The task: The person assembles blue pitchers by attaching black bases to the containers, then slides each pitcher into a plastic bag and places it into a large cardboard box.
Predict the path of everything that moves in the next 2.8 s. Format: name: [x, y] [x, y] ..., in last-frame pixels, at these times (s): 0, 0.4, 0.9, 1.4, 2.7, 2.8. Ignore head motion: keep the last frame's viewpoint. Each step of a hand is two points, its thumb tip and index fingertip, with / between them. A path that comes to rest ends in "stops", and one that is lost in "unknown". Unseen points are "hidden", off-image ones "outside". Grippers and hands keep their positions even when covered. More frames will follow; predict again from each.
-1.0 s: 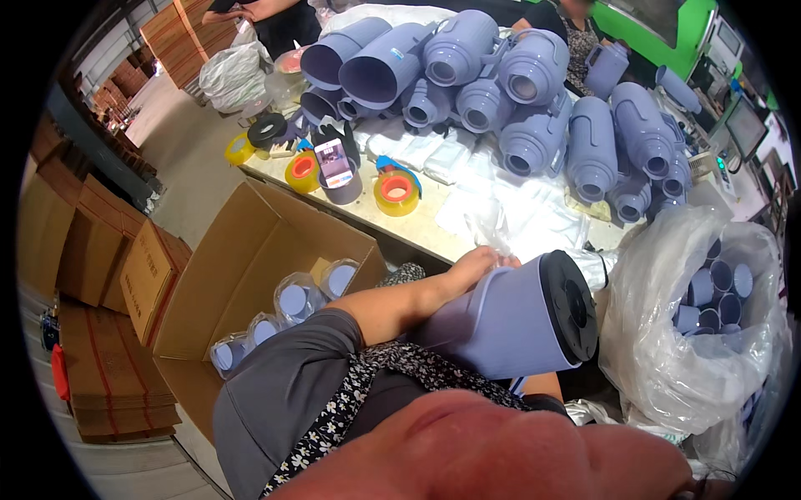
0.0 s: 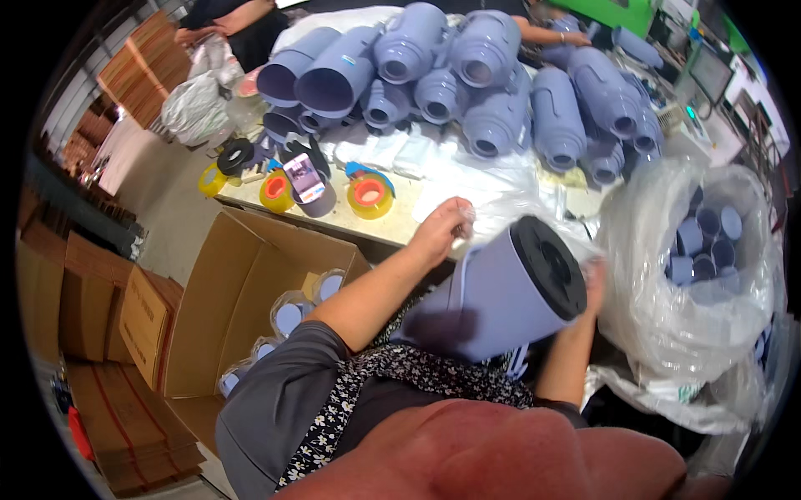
blue pitcher with black base: [494, 294] [489, 298] [461, 262] [313, 287] [238, 343] [238, 343]
clear plastic bag: [526, 219] [517, 262] [469, 252] [323, 276] [239, 336] [239, 336]
left hand: [468, 218]/[472, 215] [441, 255]/[444, 257] [448, 325]/[446, 285] [240, 305]/[234, 288] [291, 290]/[286, 272] [291, 274]/[286, 256]
right hand: [599, 265]/[592, 283] [538, 352]/[550, 336] [438, 368]/[438, 357] [441, 340]/[434, 331] [431, 322]/[429, 315] [431, 324]/[429, 316]

